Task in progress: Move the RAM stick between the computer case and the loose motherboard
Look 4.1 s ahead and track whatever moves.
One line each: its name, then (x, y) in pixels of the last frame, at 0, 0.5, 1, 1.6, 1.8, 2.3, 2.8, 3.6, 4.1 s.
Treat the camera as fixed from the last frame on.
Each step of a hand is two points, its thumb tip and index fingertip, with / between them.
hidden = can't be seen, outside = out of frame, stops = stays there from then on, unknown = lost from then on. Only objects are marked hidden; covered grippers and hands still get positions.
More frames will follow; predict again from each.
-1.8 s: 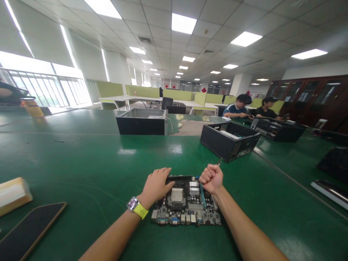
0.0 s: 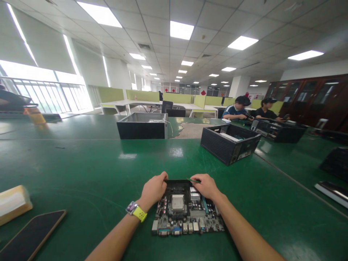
black motherboard: (187, 210) (187, 209) (187, 209) (187, 209) (188, 209) (187, 209) (187, 211) (135, 171) (113, 165)
RAM stick with white label: (195, 181) (194, 180) (196, 180) (195, 179) (196, 180) (196, 180) (197, 179) (230, 135) (233, 137)
dark green RAM stick: (178, 183) (178, 182) (179, 182) (179, 182) (181, 183) (180, 183) (175, 184) (129, 160) (111, 153)
left hand: (163, 183)/(166, 181) (163, 181)/(166, 180) (165, 182)/(168, 181) (165, 182)/(168, 181) (166, 183)/(169, 182) (169, 184)/(171, 181) (208, 223)/(200, 212) (147, 174)/(148, 172) (122, 167)/(121, 164)
right hand: (192, 181)/(189, 182) (193, 182)/(188, 180) (193, 182)/(189, 180) (194, 182)/(190, 179) (194, 182)/(190, 180) (193, 182)/(189, 180) (193, 182)/(190, 178) (231, 138)/(232, 139) (232, 137)/(233, 138)

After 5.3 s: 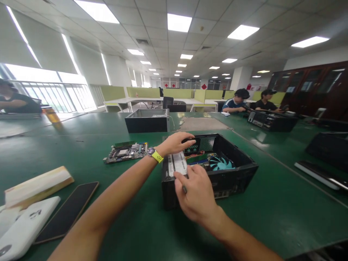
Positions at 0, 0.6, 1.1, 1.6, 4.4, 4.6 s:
open black computer case with teal fan: (208, 170) (201, 177) (197, 175) stops
RAM stick with white label: (184, 188) (176, 146) (194, 149) (192, 157) stops
right hand: (176, 183)/(174, 175) (173, 157)/(169, 160) (198, 156)/(201, 157) (197, 163)/(194, 159) (196, 164)/(194, 160) (196, 158)/(195, 156)

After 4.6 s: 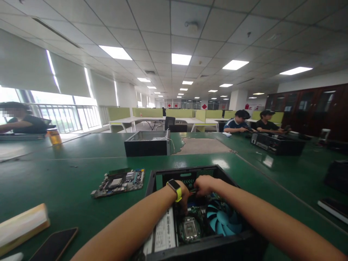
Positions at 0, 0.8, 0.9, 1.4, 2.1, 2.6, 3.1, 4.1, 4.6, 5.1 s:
black motherboard: (120, 183) (120, 184) (119, 183) (125, 187) (191, 233) stops
open black computer case with teal fan: (200, 219) (199, 229) (198, 228) (222, 183) (241, 167) stops
RAM stick with white label: (193, 191) hidden hidden hidden (223, 172) (217, 201) (213, 201) stops
dark green RAM stick: (119, 173) (120, 173) (119, 173) (125, 175) (183, 206) (188, 204) (187, 204) (187, 205) stops
left hand: (187, 218)/(181, 210) (134, 186)/(129, 183) (135, 187)/(131, 185) (139, 196)/(136, 192) outside/(208, 245) (175, 217)/(171, 201) (177, 224)/(171, 202) (181, 228)/(174, 203) stops
right hand: (198, 196)/(197, 192) outside outside (183, 204)/(181, 197) (222, 177)/(219, 175) (211, 206)/(205, 199) (206, 206)/(199, 204) (207, 206)/(200, 203) stops

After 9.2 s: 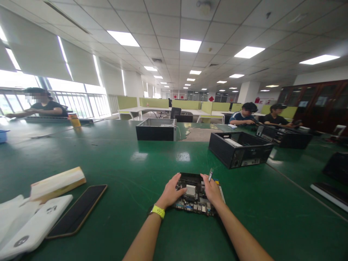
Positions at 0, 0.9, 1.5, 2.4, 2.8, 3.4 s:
black motherboard: (195, 195) (195, 195) (195, 193) (160, 162) (140, 154) (149, 146)
open black computer case with teal fan: (240, 149) (240, 149) (240, 149) (238, 148) (234, 149) (205, 176)
RAM stick with white label: (210, 175) (210, 176) (225, 177) (230, 142) (224, 145) hidden
dark green RAM stick: (191, 176) (191, 176) (190, 176) (153, 153) (135, 147) (138, 147)
left hand: (185, 189)/(181, 174) (184, 189)/(181, 174) (213, 217)/(210, 207) (169, 167)/(166, 169) (149, 156)/(145, 156) (188, 174)/(181, 178)
right hand: (205, 176)/(201, 175) (205, 176)/(201, 176) (220, 173)/(211, 172) (227, 145)/(233, 146) (221, 148)/(228, 149) (175, 187)/(182, 184)

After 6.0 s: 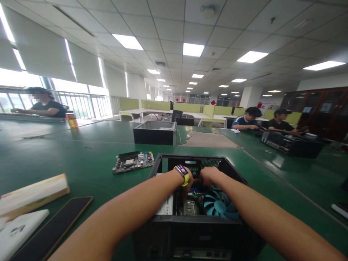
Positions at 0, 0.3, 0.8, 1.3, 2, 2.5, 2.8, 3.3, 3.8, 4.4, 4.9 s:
black motherboard: (134, 162) (134, 162) (134, 162) (133, 162) (132, 159) (133, 160) (151, 171) (193, 220) stops
open black computer case with teal fan: (198, 210) (198, 210) (196, 209) (200, 206) (236, 158) (241, 153) stops
RAM stick with white label: hidden hidden hidden hidden hidden (227, 155) (218, 178) (210, 192) (206, 195) stops
dark green RAM stick: (129, 155) (129, 155) (129, 155) (128, 155) (123, 156) (124, 157) (144, 164) (184, 192) stops
left hand: (189, 203)/(184, 196) (189, 204)/(184, 195) (180, 144)/(182, 144) (136, 172)/(131, 166) (143, 171)/(136, 165) (137, 171)/(138, 165) (152, 189)/(154, 178) (191, 245)/(194, 231) (176, 196)/(177, 194) (176, 194)/(178, 192) (176, 193)/(177, 194)
right hand: (205, 186)/(204, 181) (206, 187)/(204, 181) (202, 165)/(204, 169) outside/(125, 238) (213, 168)/(210, 164) (221, 158)/(221, 158) (210, 174)/(205, 174) (205, 190)/(203, 191) (202, 193)/(198, 194) stops

